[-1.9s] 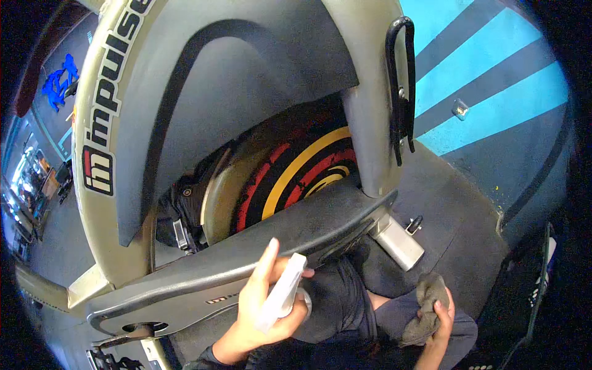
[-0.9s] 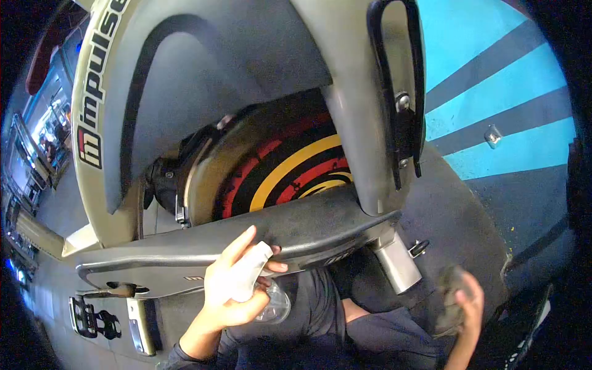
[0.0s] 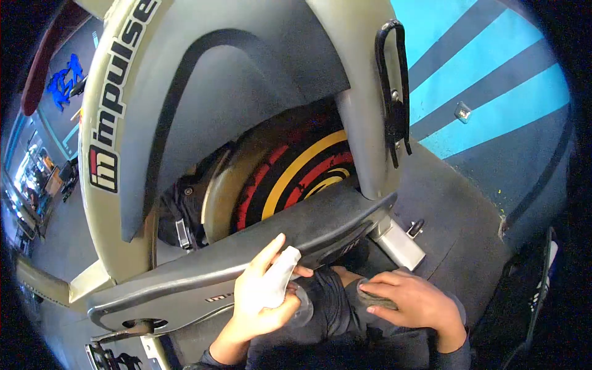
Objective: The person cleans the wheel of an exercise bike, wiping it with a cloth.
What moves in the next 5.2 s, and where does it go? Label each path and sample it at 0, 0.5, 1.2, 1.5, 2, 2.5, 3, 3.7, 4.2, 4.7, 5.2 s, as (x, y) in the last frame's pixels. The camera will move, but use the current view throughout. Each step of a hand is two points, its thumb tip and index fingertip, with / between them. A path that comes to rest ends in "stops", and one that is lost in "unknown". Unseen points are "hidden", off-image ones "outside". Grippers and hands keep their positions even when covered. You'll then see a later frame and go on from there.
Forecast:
clear spray bottle with white trigger: (286, 287) (283, 287) (285, 291) (290, 293) (290, 304) (291, 302) (281, 321) (277, 330) (292, 301) (292, 301) (281, 321)
gray cleaning cloth: (373, 296) (373, 304) (366, 310) (382, 315) (391, 266) (303, 160) (261, 183) (253, 187) (306, 149) (316, 147) (268, 185)
left hand: (287, 296)/(280, 236) (287, 297)/(275, 238) (295, 289)/(252, 236) (301, 288)/(259, 237) (298, 301)/(283, 272) (300, 299)/(287, 270) (303, 305)/(293, 281) (302, 309)/(291, 283) (300, 298)/(289, 271) (301, 297)/(291, 270) (307, 302)/(300, 283)
right hand: (374, 310)/(367, 288) (370, 321)/(361, 296) (360, 320)/(356, 300) (367, 308)/(361, 294) (393, 273)/(399, 248) (301, 180)/(297, 140) (260, 220)/(264, 181) (253, 219)/(264, 177) (297, 172)/(323, 135) (306, 172)/(336, 135) (262, 216)/(283, 174)

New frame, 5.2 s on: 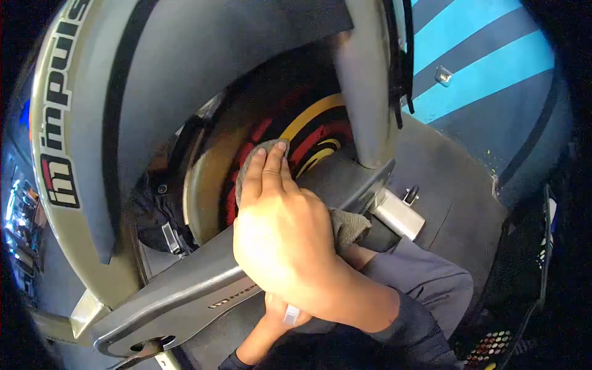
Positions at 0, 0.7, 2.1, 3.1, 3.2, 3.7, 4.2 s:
clear spray bottle with white trigger: (292, 315) (296, 305) (298, 302) (297, 303) (297, 305) (298, 301) (300, 297)
gray cleaning cloth: (254, 166) (268, 155) (277, 152) (273, 153) (269, 154) (279, 144) (288, 135)
left hand: (316, 290)/(306, 271) (317, 291)/(298, 270) (313, 289)/(296, 265) (315, 287)/(294, 263) (312, 286)/(293, 263) (313, 289)/(296, 265) (309, 287)/(292, 260)
right hand: (253, 203)/(270, 151) (274, 189)/(289, 141) (282, 182)/(291, 142) (284, 183)/(293, 140) (278, 184)/(287, 141) (292, 173)/(301, 132) (298, 168)/(304, 126)

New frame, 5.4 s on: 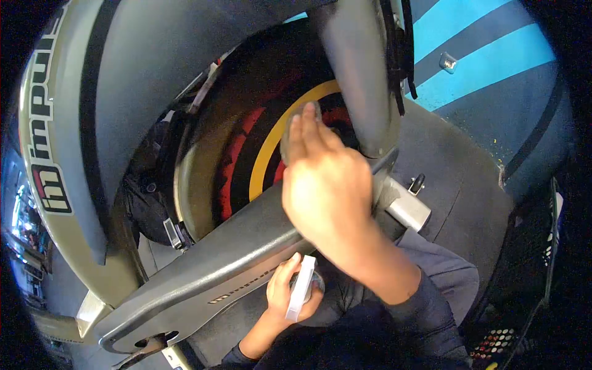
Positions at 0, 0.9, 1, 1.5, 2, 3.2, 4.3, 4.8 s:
gray cleaning cloth: (290, 137) (300, 133) (301, 131) (308, 124) (294, 134) (287, 142) (291, 112) (286, 106)
right hand: (299, 161)/(306, 117) (310, 154)/(312, 119) (314, 156)/(311, 117) (315, 147)/(320, 110) (304, 162)/(306, 121) (301, 164)/(300, 125) (299, 145)/(306, 99) (296, 126)/(303, 86)

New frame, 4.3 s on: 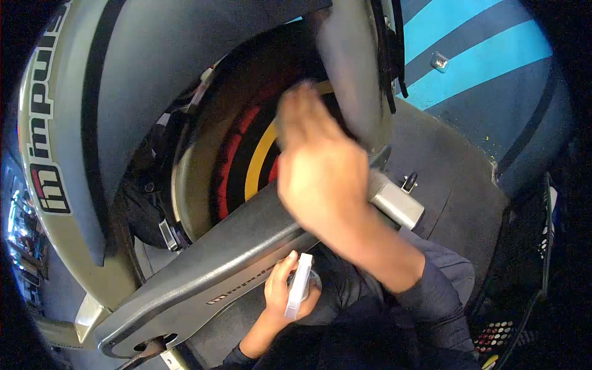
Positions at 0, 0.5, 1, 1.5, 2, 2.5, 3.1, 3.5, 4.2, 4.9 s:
clear spray bottle with white trigger: (301, 286) (300, 287) (299, 288) (292, 313) (301, 286) stops
gray cleaning cloth: (285, 113) (279, 106) (278, 100) (226, 163) (260, 117) (269, 221) (396, 283) (376, 293) (389, 284) (409, 298)
left hand: (310, 281)/(291, 253) (310, 281)/(290, 255) (308, 284)/(289, 256) (317, 285)/(306, 259) (309, 281)/(292, 253) (309, 282)/(291, 253) stops
right hand: (292, 145)/(299, 100) (290, 126)/(296, 87) (282, 120)/(295, 86) (233, 202)/(235, 151) (275, 145)/(278, 104) (295, 235)/(262, 192) (413, 267)/(397, 254) (389, 279)/(374, 269) (407, 266)/(390, 264) (436, 288)/(410, 261)

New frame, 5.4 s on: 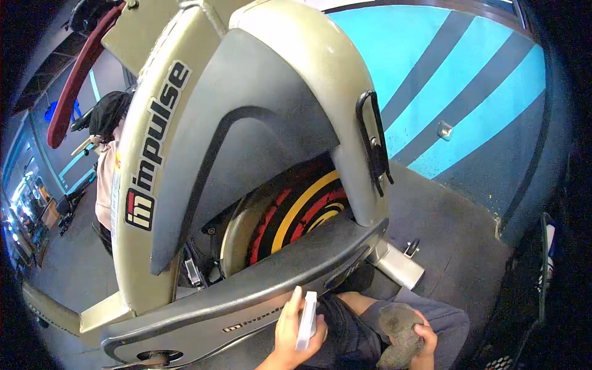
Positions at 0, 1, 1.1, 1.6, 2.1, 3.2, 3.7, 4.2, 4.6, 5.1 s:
clear spray bottle with white trigger: (307, 321) (304, 309) (303, 309) (303, 316) (303, 324) (304, 325) (305, 324) (301, 331) (305, 324) (303, 325)
gray cleaning cloth: (400, 335) (403, 333) (403, 333) (404, 335) (330, 232) (287, 210) (305, 193) (279, 213) (320, 190) (305, 200)
left hand: (321, 316)/(297, 289) (313, 305)/(271, 265) (315, 305)/(271, 265) (310, 309)/(266, 276) (314, 318)/(294, 296) (314, 319)/(298, 296) (316, 319)/(295, 296) (316, 320)/(300, 301) (314, 318)/(299, 297) (312, 318)/(296, 295)
right hand: (420, 325)/(402, 311) (423, 323)/(406, 309) (423, 322)/(408, 308) (424, 321)/(408, 309) (338, 249)/(328, 213) (287, 237)/(283, 196) (302, 215)/(301, 180) (280, 247)/(281, 204) (313, 215)/(321, 177) (305, 224)/(314, 188)

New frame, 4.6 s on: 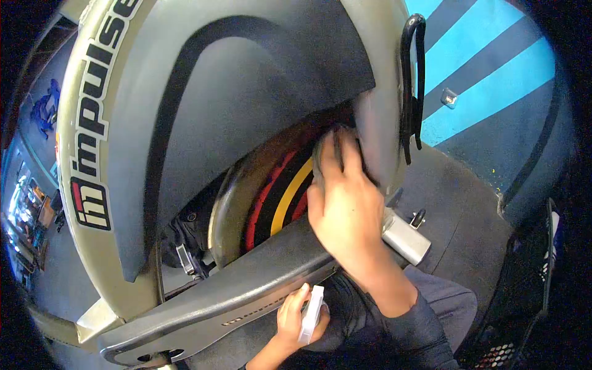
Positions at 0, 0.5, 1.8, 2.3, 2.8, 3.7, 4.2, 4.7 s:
gray cleaning cloth: (329, 155) (311, 169) (320, 174) (322, 176) (327, 169) (300, 179) (311, 168) (322, 160)
right hand: (321, 188)/(330, 139) (311, 199)/(322, 153) (325, 194)/(334, 159) (328, 195)/(337, 162) (330, 177)/(348, 148) (300, 207)/(313, 169) (312, 193)/(326, 159) (322, 180)/(333, 146)

